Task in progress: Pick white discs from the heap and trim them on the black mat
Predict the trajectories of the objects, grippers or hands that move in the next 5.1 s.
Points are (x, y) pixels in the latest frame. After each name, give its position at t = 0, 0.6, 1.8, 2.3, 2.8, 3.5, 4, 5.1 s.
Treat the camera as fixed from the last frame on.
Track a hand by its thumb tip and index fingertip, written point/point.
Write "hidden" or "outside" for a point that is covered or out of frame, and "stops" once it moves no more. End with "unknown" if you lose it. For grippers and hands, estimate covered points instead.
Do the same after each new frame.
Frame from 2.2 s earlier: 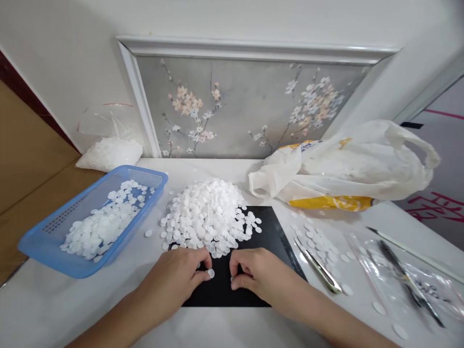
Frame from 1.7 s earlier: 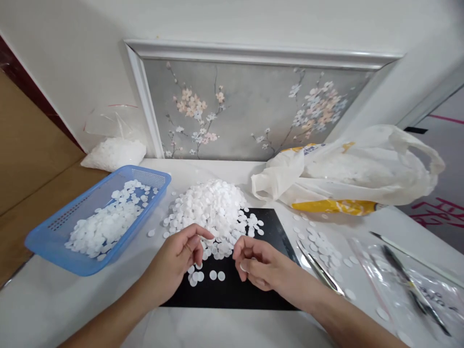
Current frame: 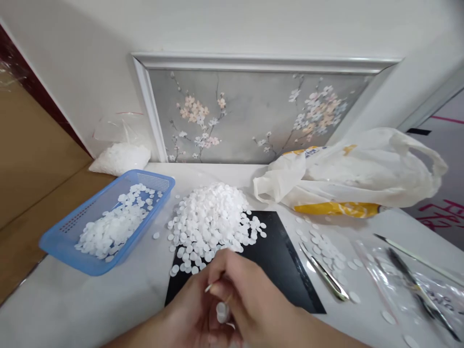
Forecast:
white disc: (209, 288) (239, 296) (231, 277) hidden hidden hidden hidden hidden
white disc: hidden (220, 275) (220, 275) (220, 275) (220, 275) (225, 275) (230, 276) hidden
left hand: (228, 265)/(229, 296) (135, 203)/(127, 224) (200, 278)/(209, 284) (214, 270)/(216, 275) (208, 271)/(210, 278) (215, 285)/(224, 281) (214, 284)/(230, 277) (215, 273)/(220, 288)
right hand: (212, 282)/(217, 291) (248, 297)/(240, 306) (230, 277)/(235, 284) (349, 259)/(351, 265) (235, 272)/(223, 273) (258, 326)/(240, 318) (260, 343)/(236, 333) (239, 275)/(233, 283)

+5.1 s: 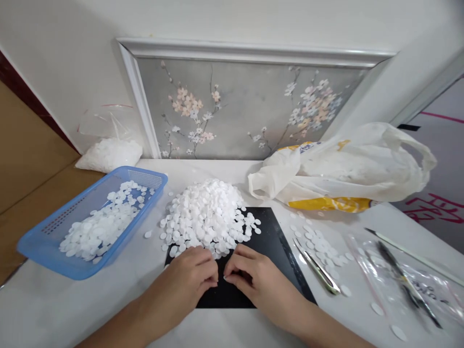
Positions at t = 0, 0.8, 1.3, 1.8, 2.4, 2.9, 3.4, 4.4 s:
metal thread snips: (317, 268) (317, 268) (317, 268) (317, 268) (317, 268) (323, 270) (292, 265) (240, 268)
white disc: hidden (218, 277) (218, 275) (220, 275) (228, 273) (227, 289) (216, 274) (215, 262)
left hand: (208, 272)/(213, 288) (225, 273)/(221, 278) (221, 260)/(219, 262) (218, 259)/(221, 261) (232, 274)/(223, 280) (233, 292)/(210, 289) (231, 277)/(222, 274) (220, 259)/(225, 262)
right hand: (233, 273)/(226, 282) (240, 275)/(239, 289) (240, 272)/(237, 285) (232, 273)/(240, 277) (225, 277)/(234, 282) (316, 258)/(312, 250) (274, 233)/(270, 250) (240, 265)/(223, 244)

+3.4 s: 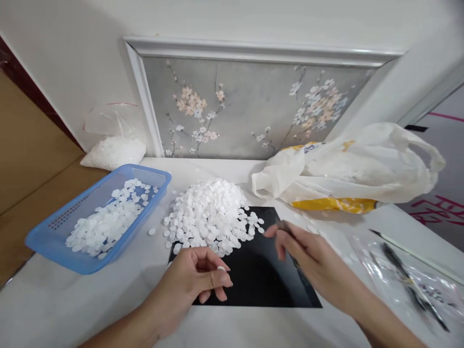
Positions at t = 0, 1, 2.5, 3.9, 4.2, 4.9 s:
metal thread snips: (297, 263) (244, 264) (235, 274) hidden hidden hidden
white disc: (221, 270) (221, 259) (223, 270) hidden hidden hidden
left hand: (235, 273)/(226, 271) (225, 255)/(229, 259) (228, 269)/(231, 279) outside/(216, 288) outside (195, 277)/(199, 276)
right hand: (279, 231)/(274, 248) (244, 262)/(227, 241) (242, 273)/(221, 258) (256, 283)/(237, 271) (293, 304)/(267, 269) (221, 277)/(216, 277)

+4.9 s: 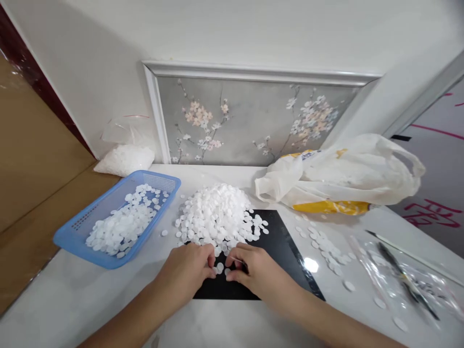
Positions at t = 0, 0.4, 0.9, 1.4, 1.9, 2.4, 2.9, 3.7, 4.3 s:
metal thread snips: hidden hidden (253, 250) (256, 252) (243, 270) (263, 238) (256, 246) (260, 251) (254, 248)
handful of white discs: hidden (199, 256) (206, 260) (212, 265) hidden hidden hidden hidden hidden
left hand: (209, 272)/(212, 271) (212, 264)/(210, 260) (222, 244)/(217, 257) (223, 235)/(228, 260) (208, 225)/(204, 239) (211, 260)/(211, 266) (221, 258)/(222, 259) (230, 278)/(230, 276) (230, 259)/(226, 273)
right hand: (232, 272)/(228, 272) (234, 263)/(225, 266) (233, 253)/(239, 264) (234, 245)/(241, 265) (231, 276)/(225, 275) (246, 237)/(253, 244) (242, 246)/(240, 247) (249, 259)/(247, 261) (238, 257)/(245, 264)

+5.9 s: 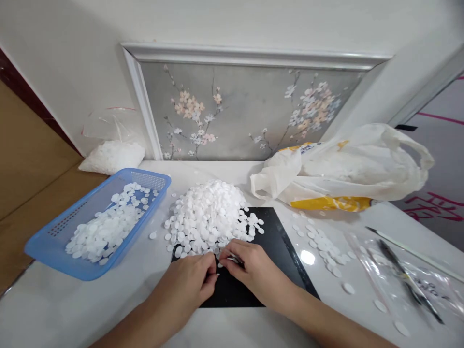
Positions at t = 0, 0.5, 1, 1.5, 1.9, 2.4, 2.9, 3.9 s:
metal thread snips: (236, 259) (250, 239) (246, 251) (254, 250) (246, 267) (259, 260) (251, 261) (250, 261)
left hand: (212, 274)/(212, 282) (206, 243)/(202, 241) (210, 239)/(204, 258) (207, 259)/(211, 271) (202, 270)/(211, 273) (209, 264)/(213, 275) (213, 263)/(215, 275) (211, 276)/(213, 280)
right hand: (225, 259)/(223, 267) (232, 241)/(239, 250) (235, 251)/(235, 256) (242, 250)/(234, 257) (234, 273)/(226, 279) (251, 269)/(249, 276) (243, 274)/(250, 277) (244, 272)/(247, 270)

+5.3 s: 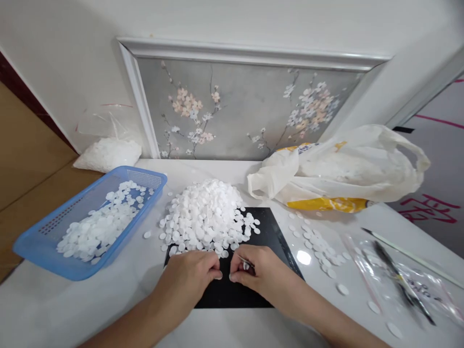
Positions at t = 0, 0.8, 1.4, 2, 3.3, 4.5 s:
metal thread snips: (246, 263) (254, 259) (245, 260) (236, 265) (245, 265) (295, 233)
left hand: (215, 269)/(215, 278) (206, 253)/(216, 257) (216, 257)/(213, 264) (216, 279)/(217, 271) (218, 247)/(230, 276) (168, 212)/(160, 238)
right hand: (236, 274)/(236, 278) (244, 274)/(247, 273) (235, 270)/(235, 271) (228, 273)/(226, 275) (225, 275)/(230, 280) (273, 230)/(284, 232)

